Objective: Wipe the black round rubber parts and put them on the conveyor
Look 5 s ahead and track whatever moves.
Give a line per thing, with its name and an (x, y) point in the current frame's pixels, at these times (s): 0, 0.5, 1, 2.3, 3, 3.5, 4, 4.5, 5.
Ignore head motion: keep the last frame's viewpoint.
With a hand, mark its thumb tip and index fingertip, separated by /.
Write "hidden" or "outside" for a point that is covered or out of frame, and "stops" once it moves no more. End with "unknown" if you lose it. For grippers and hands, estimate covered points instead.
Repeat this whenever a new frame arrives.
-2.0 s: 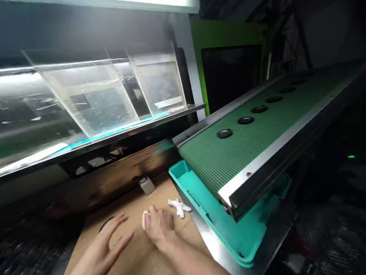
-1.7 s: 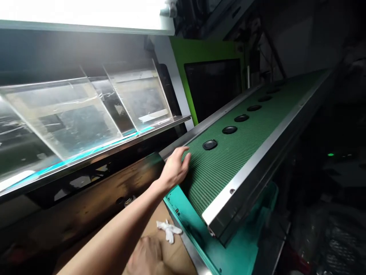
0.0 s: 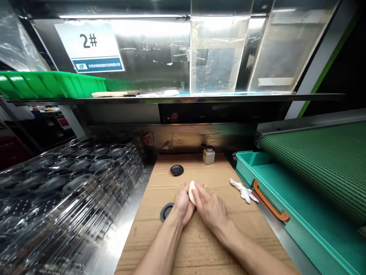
black round rubber part: (196, 193) (193, 195) (193, 191) (195, 194) (192, 196) (197, 194) (210, 200) (213, 201) (194, 192)
white round wiping pad: (192, 192) (195, 186) (204, 194) (198, 186) (195, 190) (211, 182) (209, 180) (210, 182) (198, 189)
left hand: (191, 183)/(198, 183) (192, 182)/(198, 183) (189, 182)/(197, 181) (195, 183)/(200, 184) (194, 184)/(200, 184) (192, 186)/(199, 184) (223, 215)/(212, 187) (228, 217)/(208, 179) (189, 180)/(200, 184)
right hand: (197, 190)/(198, 181) (198, 189)/(199, 180) (204, 186)/(201, 184) (201, 185)/(199, 180) (200, 188)/(198, 178) (214, 179)/(213, 174) (212, 180)/(212, 178) (212, 181)/(212, 179) (203, 184)/(201, 178)

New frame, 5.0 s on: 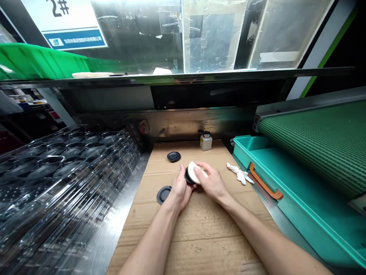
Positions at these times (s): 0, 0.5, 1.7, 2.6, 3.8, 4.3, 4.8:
black round rubber part: (190, 176) (188, 177) (165, 196) (165, 190) hidden hidden hidden
black round rubber part: outside outside outside outside outside outside (244, 140)
white round wiping pad: (194, 172) (192, 173) (206, 167) (206, 166) hidden hidden hidden
left hand: (184, 164)/(196, 168) (185, 166)/(195, 166) (167, 190)/(164, 187) (169, 199)/(173, 184) outside outside (262, 134)/(253, 128)
right hand: (199, 168)/(197, 163) (193, 174)/(193, 166) (208, 166)/(207, 163) (209, 166)/(208, 166) unknown

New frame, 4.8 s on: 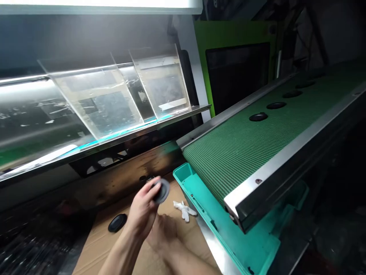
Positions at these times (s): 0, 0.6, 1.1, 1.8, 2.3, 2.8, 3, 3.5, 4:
black round rubber part: (161, 191) (133, 243) (134, 242) (136, 241) (137, 238) (140, 241) (139, 241) (132, 243) (139, 237)
white round wiping pad: hidden (137, 232) (133, 238) (148, 222) (134, 255) (140, 232) (139, 229) (131, 240) (153, 216)
left hand: (163, 186)/(161, 178) (119, 240)/(128, 233) (122, 241)/(130, 230) (123, 242)/(129, 234) (126, 241)/(133, 230) (128, 240)/(134, 234) (129, 240)/(135, 234) (126, 241)/(132, 233) (126, 242)/(130, 235)
right hand: (149, 223)/(153, 222) (136, 233)/(140, 222) (132, 239)/(139, 225) (146, 219)/(150, 210) (132, 249)/(131, 247) (136, 235)/(137, 228) (139, 229)/(141, 219) (135, 236)/(140, 221) (153, 213)/(156, 204)

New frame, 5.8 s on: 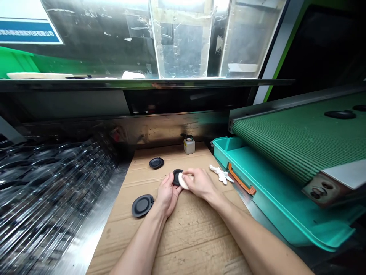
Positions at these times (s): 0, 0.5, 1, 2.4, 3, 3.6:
black round rubber part: (177, 177) (179, 179) (181, 179) (175, 183) (171, 183) (150, 161)
white round wiping pad: (183, 181) (189, 171) (186, 168) (181, 176) (177, 178) (188, 172)
left hand: (174, 173)/(178, 172) (175, 174)/(180, 173) (178, 173)/(182, 174) (173, 176)/(176, 171) (166, 176)/(171, 173) (157, 162)/(149, 155)
right hand: (186, 173)/(184, 173) (189, 169)/(187, 167) (190, 165)/(189, 163) (183, 174)/(181, 168) (177, 181)/(175, 172) (189, 172)/(188, 166)

